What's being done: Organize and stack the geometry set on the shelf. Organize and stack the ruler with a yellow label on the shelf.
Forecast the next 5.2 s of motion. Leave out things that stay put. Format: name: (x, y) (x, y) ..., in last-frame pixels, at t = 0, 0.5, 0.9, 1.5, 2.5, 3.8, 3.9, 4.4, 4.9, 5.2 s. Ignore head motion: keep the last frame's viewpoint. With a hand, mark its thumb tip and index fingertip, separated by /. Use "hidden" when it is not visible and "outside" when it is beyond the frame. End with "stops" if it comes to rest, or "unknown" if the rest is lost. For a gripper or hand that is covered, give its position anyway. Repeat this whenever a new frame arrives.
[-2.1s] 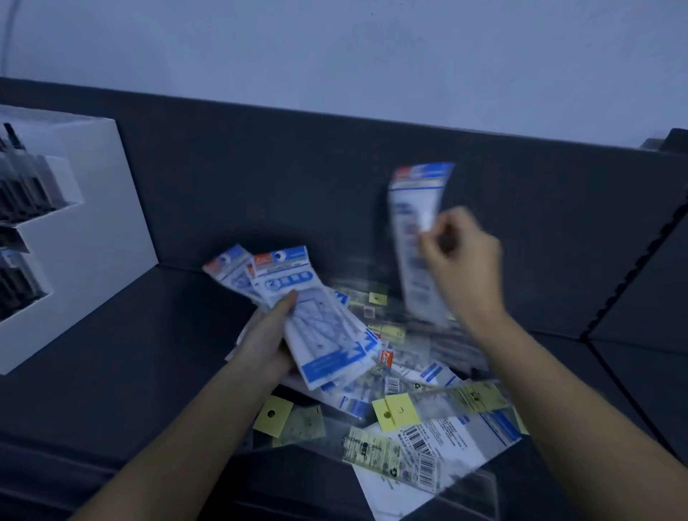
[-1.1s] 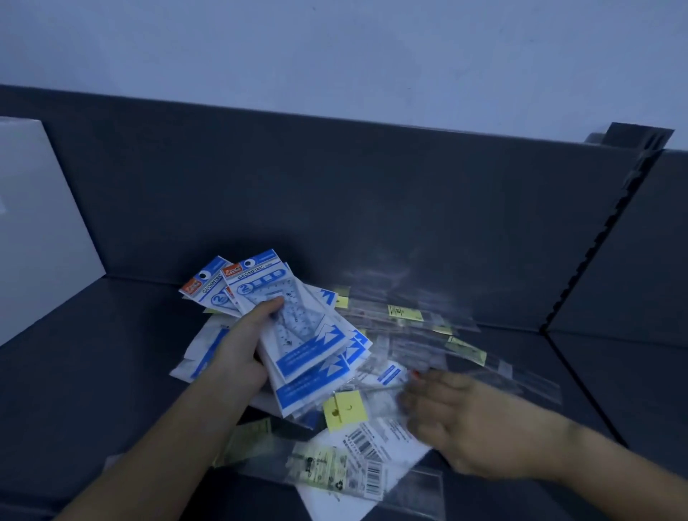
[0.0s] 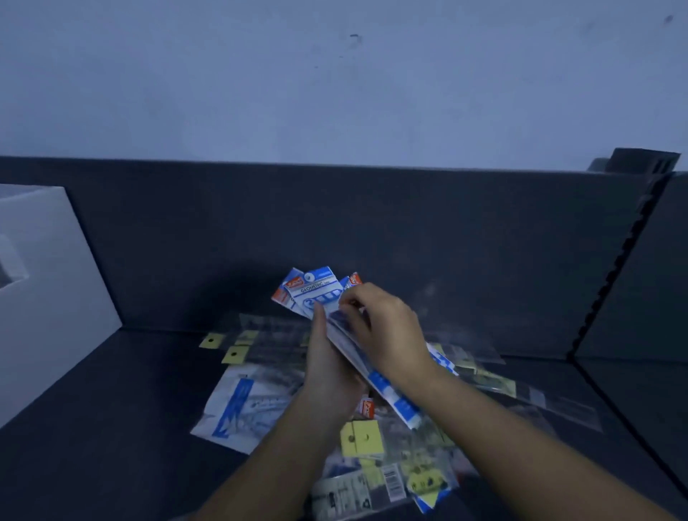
stack of blue geometry set packs: (342, 328) (426, 337) outside outside outside hidden hidden hidden hidden hidden
bunch of yellow-label rulers: hidden hidden hidden hidden hidden outside outside outside (270, 395) (283, 365)
left hand: (336, 300)/(364, 303) (434, 302)/(431, 301) outside/(665, 340) outside outside outside outside outside (260, 512)/(246, 462) (255, 505)/(250, 485)
right hand: (351, 304)/(345, 305) (445, 335)/(423, 346) outside outside outside outside outside outside/(321, 474) (257, 381)/(272, 388) (287, 358)/(287, 358)

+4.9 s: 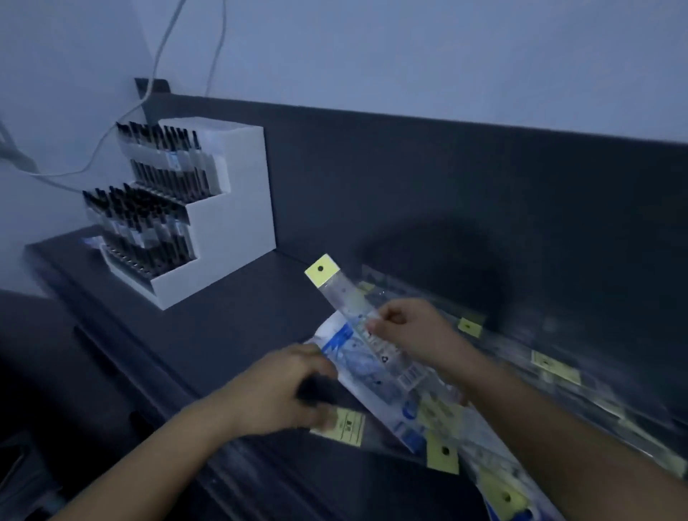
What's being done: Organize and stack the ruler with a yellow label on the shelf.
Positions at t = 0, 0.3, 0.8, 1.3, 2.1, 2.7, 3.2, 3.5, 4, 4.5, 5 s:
bunch of yellow-label rulers: (371, 333) (390, 314) (448, 310) (441, 307) (462, 324) (390, 306) (437, 273) (453, 265) (408, 245) (325, 259) (363, 315)
ruler with yellow label: hidden hidden hidden hidden outside (485, 479) (552, 314) (515, 270) (430, 212) hidden hidden
left hand: (337, 424)/(337, 382) (335, 419)/(335, 402) (439, 276)/(447, 301) (445, 284)/(454, 291) (486, 308)/(488, 291) (389, 266)/(394, 269) (469, 296)/(434, 283) (483, 310)/(445, 259) (424, 265)/(415, 256) (354, 250)/(345, 264) (389, 289)/(386, 299)
right hand: (363, 321)/(374, 333) (394, 313)/(395, 313) (456, 296)/(456, 300) (507, 477)/(503, 422) (475, 278)/(459, 283) (448, 455)/(503, 450) (565, 290)/(540, 292) (519, 243)/(488, 245) (503, 291)/(506, 268) (449, 319)/(449, 312) (489, 284)/(481, 295)

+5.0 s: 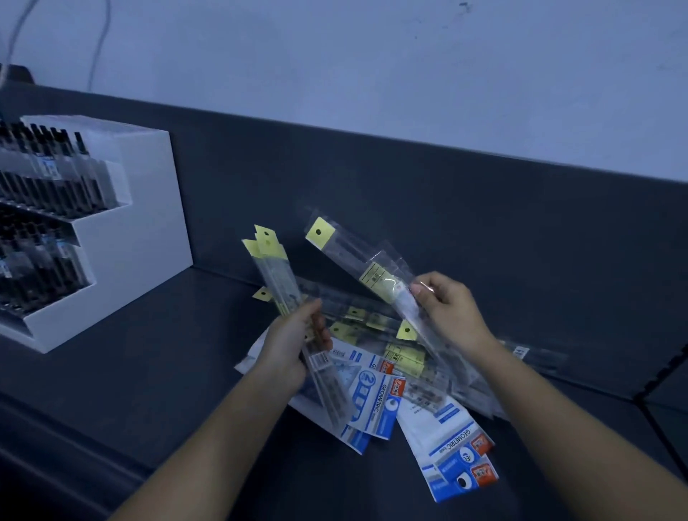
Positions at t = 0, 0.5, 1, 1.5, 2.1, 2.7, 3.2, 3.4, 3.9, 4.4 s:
bunch of yellow-label rulers: (302, 328) (316, 322) (300, 338) (343, 345) (354, 350) (351, 312) (320, 328) (326, 329) (337, 329) (340, 324)
ruler with yellow label: (382, 281) (338, 317) (305, 341) hidden hidden hidden hidden hidden hidden hidden
ruler with yellow label: hidden hidden hidden hidden hidden hidden (440, 344) (436, 347) (445, 281) (356, 310)
left hand: (324, 298)/(322, 308) (320, 279)/(318, 289) (302, 289)/(304, 298) (355, 303)/(352, 315) (379, 320)/(371, 322) (382, 294)/(388, 303) (340, 302)/(332, 305) (344, 304)/(335, 308) (365, 298)/(356, 303) (345, 271)/(371, 283)
right hand: (412, 283)/(407, 294) (422, 289)/(406, 288) (469, 381)/(490, 379) (470, 355)/(478, 359) (478, 315)/(493, 342) (379, 334)/(370, 297) (506, 391)/(507, 378) (500, 382)/(480, 346) (504, 284)/(512, 291) (359, 341)/(370, 342)

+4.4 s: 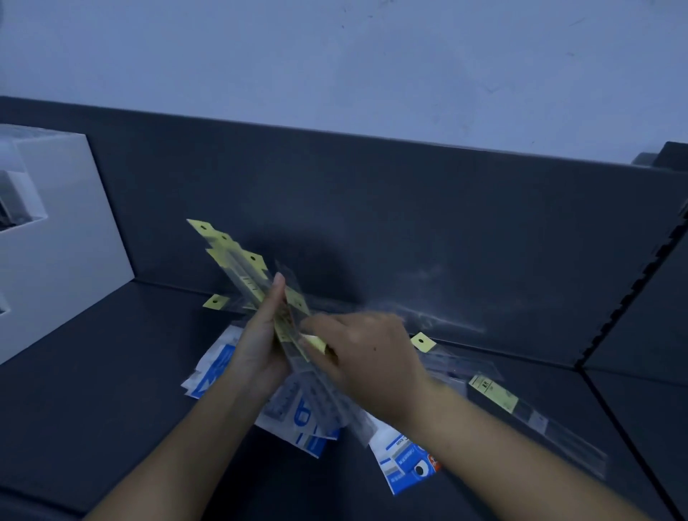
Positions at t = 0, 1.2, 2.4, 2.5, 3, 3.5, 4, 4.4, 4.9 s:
bunch of yellow-label rulers: (285, 328) (265, 327) (227, 331) (218, 334) (241, 278) (322, 283) (370, 333) (459, 368) outside
ruler with yellow label: (301, 312) (297, 342) hidden hidden hidden hidden hidden hidden hidden
long ruler with yellow label: (511, 404) (512, 400) (195, 317) hidden hidden hidden hidden hidden hidden
left hand: (286, 273)/(316, 282) (282, 297)/(270, 288) (252, 294)/(254, 296) (238, 299)/(239, 297) (266, 247)/(264, 233) (346, 258)/(330, 254) (351, 279)/(364, 284) (400, 319)/(400, 311) (598, 387)/(601, 376)
right hand: (304, 343)/(316, 343) (512, 409)/(524, 397) (246, 321)/(237, 315) (238, 331)/(244, 309) (321, 313)/(292, 328) (393, 315)/(364, 333) (454, 345)/(435, 350) (553, 377)/(549, 380) outside

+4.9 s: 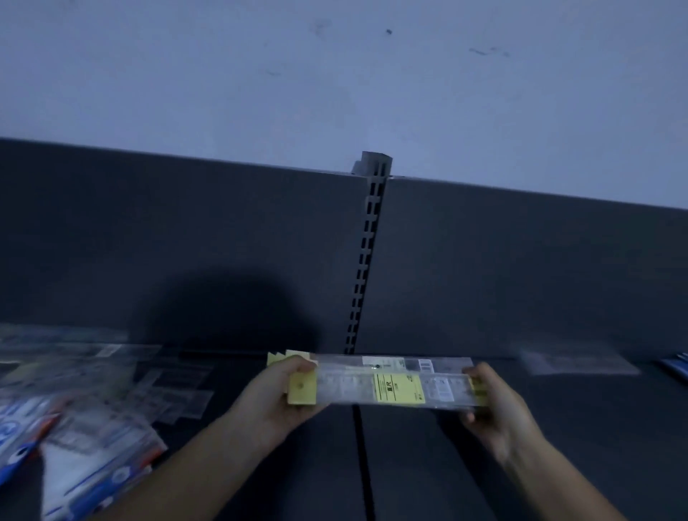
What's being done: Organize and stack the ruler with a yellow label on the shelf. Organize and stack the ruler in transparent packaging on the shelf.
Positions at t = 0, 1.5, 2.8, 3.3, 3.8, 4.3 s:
bunch of yellow-label rulers: (382, 385) (458, 369) hidden hidden (250, 362) (250, 362)
left hand: (318, 372)/(324, 362) (417, 371)/(392, 332) outside outside outside (7, 410)/(23, 384)
right hand: (457, 374)/(454, 376) (486, 370)/(501, 313) (42, 385)/(57, 367) (61, 354)/(59, 344) (83, 357)/(85, 327) (83, 385)/(97, 381)

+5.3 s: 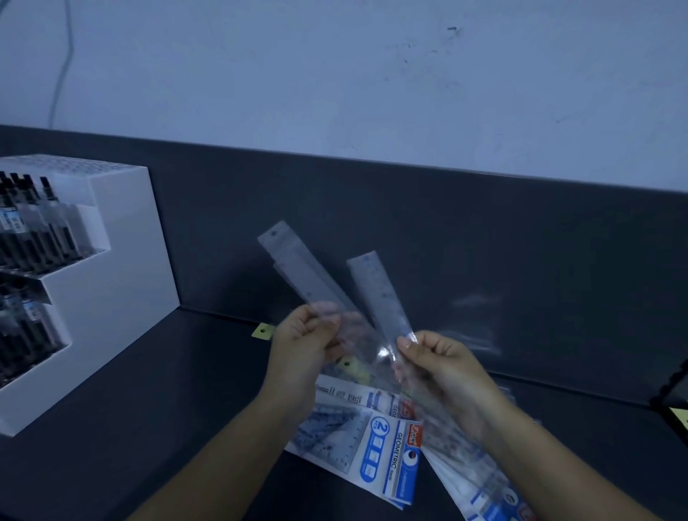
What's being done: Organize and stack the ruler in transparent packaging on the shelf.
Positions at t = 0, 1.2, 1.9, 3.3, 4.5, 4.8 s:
bunch of rulers in transparent packaging: (323, 299) (325, 323) (313, 361) (306, 354) (318, 360) (318, 369)
ruler in transparent packaging: (398, 333) (335, 336) hidden hidden hidden hidden
ruler in transparent packaging: hidden hidden (419, 333) (306, 354) hidden hidden
left hand: (339, 319)/(344, 311) (317, 297)/(347, 302) (311, 318)/(330, 335) (316, 317)/(320, 324) (320, 322)/(340, 315) (328, 327)/(325, 331)
right hand: (395, 342)/(395, 356) (345, 339)/(350, 366) (404, 330)/(414, 342) (433, 456)/(434, 423) (415, 371)/(431, 388) (443, 413)/(453, 396)

